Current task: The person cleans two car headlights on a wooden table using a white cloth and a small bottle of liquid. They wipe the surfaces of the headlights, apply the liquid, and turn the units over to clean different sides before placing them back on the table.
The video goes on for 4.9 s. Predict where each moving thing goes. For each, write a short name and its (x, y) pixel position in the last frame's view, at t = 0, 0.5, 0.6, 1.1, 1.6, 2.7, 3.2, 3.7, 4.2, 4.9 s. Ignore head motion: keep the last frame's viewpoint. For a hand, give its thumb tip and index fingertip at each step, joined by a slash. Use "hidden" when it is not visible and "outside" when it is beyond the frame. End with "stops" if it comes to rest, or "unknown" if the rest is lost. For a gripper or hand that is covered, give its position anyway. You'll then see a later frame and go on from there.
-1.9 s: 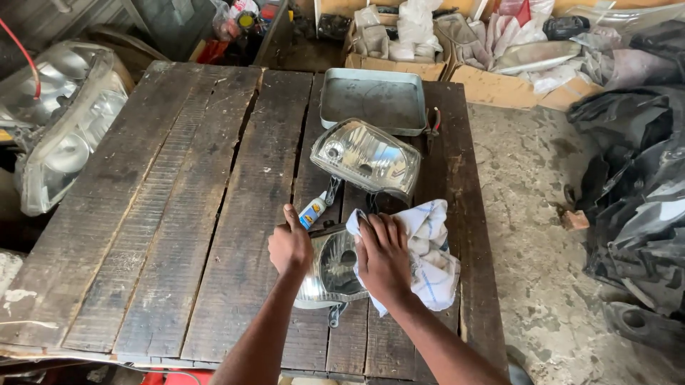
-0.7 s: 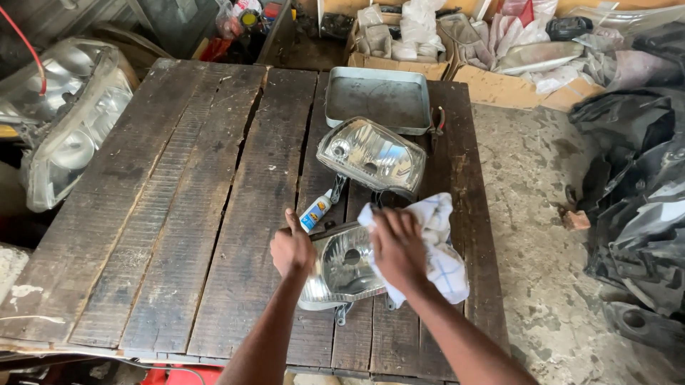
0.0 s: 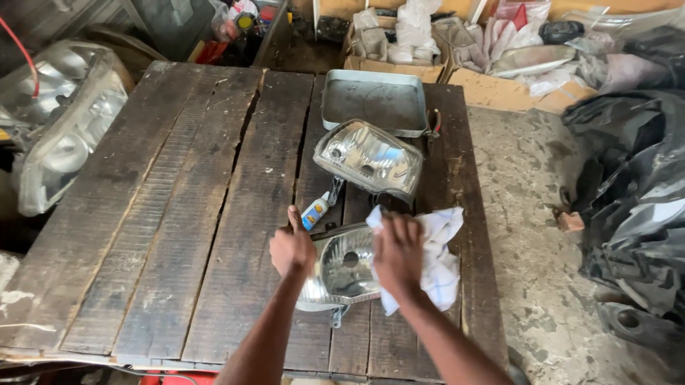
white cloth with blue stripes: (430, 257) (421, 257) (410, 255) (424, 259) (418, 260) (432, 257) (450, 275) (402, 264) (417, 258) (409, 257)
left hand: (293, 207)/(308, 239) (297, 208)/(309, 237) (296, 205)/(308, 237) (299, 208)/(312, 239) (302, 204)/(313, 238) (291, 210)/(310, 245) (289, 208)/(305, 239) (315, 222)/(319, 246) (318, 219)/(322, 246) (311, 223)/(316, 252)
right hand: (381, 234)/(382, 220) (361, 238)/(361, 224) (329, 249)/(325, 234) (370, 247)/(371, 227) (355, 254)/(352, 239) (399, 234)/(403, 229) (443, 256)/(448, 263) (382, 237)/(387, 230) (368, 241)/(369, 227) (379, 225)/(385, 223)

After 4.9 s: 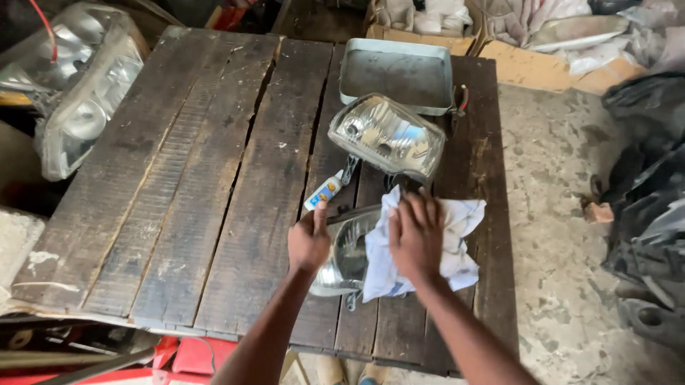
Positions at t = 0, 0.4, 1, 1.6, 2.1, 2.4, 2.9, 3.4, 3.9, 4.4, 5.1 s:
clear car headlight: (355, 250) (366, 247) (386, 249) (367, 248) (367, 248) (367, 248) (367, 248) (367, 248) (361, 226) (333, 195) (310, 210)
white cloth with blue stripes: (423, 245) (430, 242) (439, 263) (423, 243) (429, 263) (401, 255) (390, 267) (385, 290) (423, 249) (409, 250) (405, 250)
left hand: (321, 204)/(326, 234) (327, 207)/(323, 238) (321, 203)/(327, 234) (410, 229)/(405, 220) (383, 195)/(383, 230) (365, 171)/(381, 204) (367, 192)/(388, 222) (336, 175)/(335, 192) (308, 206)/(317, 222) (302, 181)/(348, 207) (302, 185)/(350, 211)
right hand: (392, 210)/(399, 208) (407, 210)/(412, 204) (452, 227)/(452, 242) (450, 203)/(437, 196) (463, 201)/(455, 201) (444, 202)/(436, 199) (396, 225)/(394, 216) (382, 244)/(377, 241) (418, 189)/(421, 194) (374, 214)/(376, 202) (358, 226)/(359, 214)

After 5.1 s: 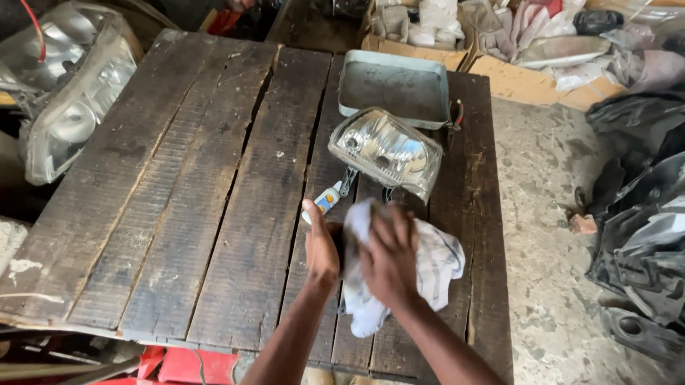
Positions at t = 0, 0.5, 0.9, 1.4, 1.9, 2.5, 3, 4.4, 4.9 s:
clear car headlight: (348, 251) (351, 243) (361, 251) (371, 260) (368, 258) (336, 240) (254, 185) (266, 163) (266, 163)
white cloth with blue stripes: (407, 265) (414, 270) (416, 272) (437, 294) (440, 308) (403, 292) (355, 278) (377, 266) (414, 264)
left hand: (308, 199)/(353, 224) (311, 207)/(338, 236) (315, 210)/(334, 241) (292, 230)/(302, 266) (281, 238)/(298, 256) (272, 218)/(274, 244) (189, 166)/(190, 199) (331, 133)/(330, 133) (365, 108)/(359, 123)
right hand: (360, 239)/(362, 228) (366, 232)/(371, 221) (377, 228)/(385, 234) (440, 264)/(446, 270) (450, 276)/(453, 287) (417, 241)/(413, 242) (378, 235)/(373, 233) (409, 226)/(400, 221) (448, 228)/(435, 226)

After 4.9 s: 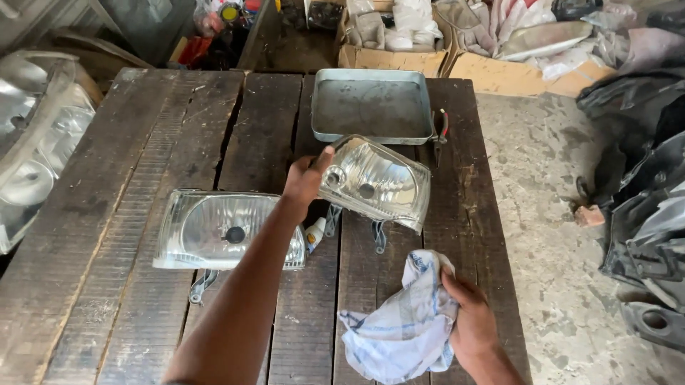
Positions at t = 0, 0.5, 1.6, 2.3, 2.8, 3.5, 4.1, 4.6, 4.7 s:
clear car headlight: (374, 181) (375, 231) (368, 251) (354, 260) (364, 259) (360, 258) (348, 259) (366, 246) (363, 246)
white cloth with blue stripes: (407, 321) (442, 303) (433, 276) (416, 280) (426, 279) (427, 281) (410, 278) (422, 278) (416, 278)
left hand: (330, 150)/(329, 162) (324, 245)/(318, 267) (335, 239)/(337, 265) (326, 232)/(334, 259) (328, 231)/(333, 258) (333, 225)/(330, 251) (327, 228)/(331, 253) (319, 225)/(325, 249) (318, 226)/(325, 249)
right hand: (440, 275)/(426, 272) (477, 249)/(464, 241) (388, 220)/(394, 214) (353, 240)/(361, 232) (382, 232)/(389, 223) (378, 239)/(384, 227) (348, 249)/(355, 235) (370, 242)/(377, 234) (354, 250)/(355, 238)

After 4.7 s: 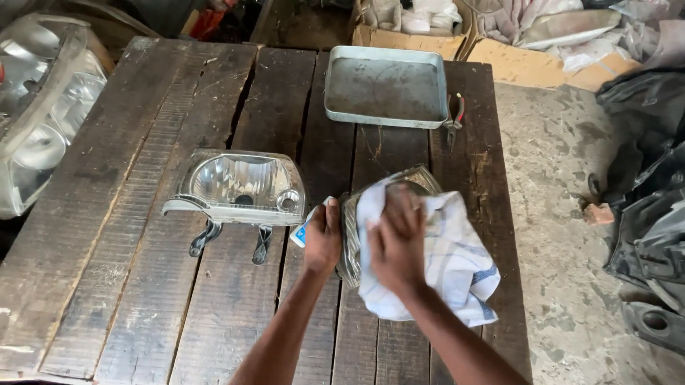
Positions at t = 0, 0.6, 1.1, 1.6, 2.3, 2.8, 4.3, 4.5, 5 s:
clear car headlight: (372, 222) (370, 229) (371, 235) (365, 238) (372, 233) (378, 230) (383, 229) (385, 229) (393, 225)
white cloth with blue stripes: (429, 252) (435, 240) (433, 248) (430, 249) (431, 253) (439, 249) (442, 252) (437, 258) (423, 275)
left hand: (332, 197)/(337, 221) (339, 197)/(340, 222) (342, 196)/(350, 205) (349, 190)/(345, 200) (363, 200)/(352, 209) (359, 200)/(350, 212) (348, 205)/(343, 217) (351, 205)/(346, 220) (349, 205)/(345, 225)
right hand: (368, 221)/(369, 210) (394, 192)/(400, 187) (395, 201)/(405, 196) (389, 207)/(396, 200) (379, 227)/(384, 207) (428, 210)/(440, 192) (438, 179)/(443, 189) (446, 212)/(446, 222) (411, 236)/(433, 225)

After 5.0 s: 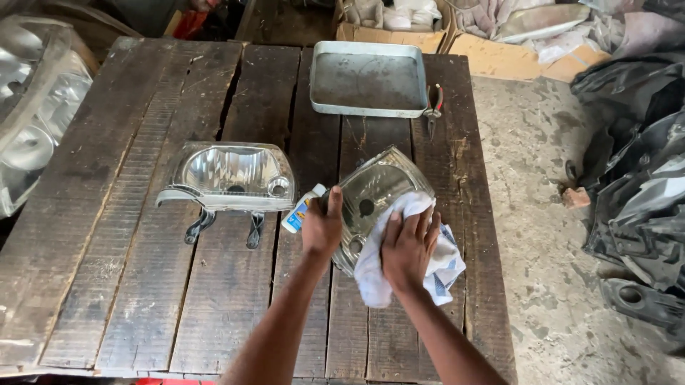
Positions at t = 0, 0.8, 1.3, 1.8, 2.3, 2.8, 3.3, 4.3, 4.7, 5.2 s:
clear car headlight: (380, 207) (382, 199) (380, 197) (384, 201) (386, 196) (377, 200) (384, 205) (405, 184) (360, 190) (374, 176)
white cloth with blue stripes: (409, 251) (402, 264) (404, 262) (401, 264) (399, 251) (403, 246) (407, 253) (400, 242) (401, 239) (393, 247)
left hand: (337, 189)/(334, 211) (342, 189)/(338, 211) (345, 192)/(342, 206) (333, 194)/(332, 199) (340, 189)/(344, 193) (338, 185)/(340, 190) (339, 189)/(348, 193) (336, 188)/(341, 189) (332, 207)/(355, 219) (367, 167)/(357, 178)
right hand: (396, 215)/(416, 205) (377, 242)/(395, 213) (375, 233)/(389, 214) (362, 247)/(376, 217) (355, 225)/(370, 201) (379, 202)/(396, 196) (394, 206)/(409, 191) (343, 205)/(356, 192) (396, 170)/(407, 179) (403, 176)/(414, 187)

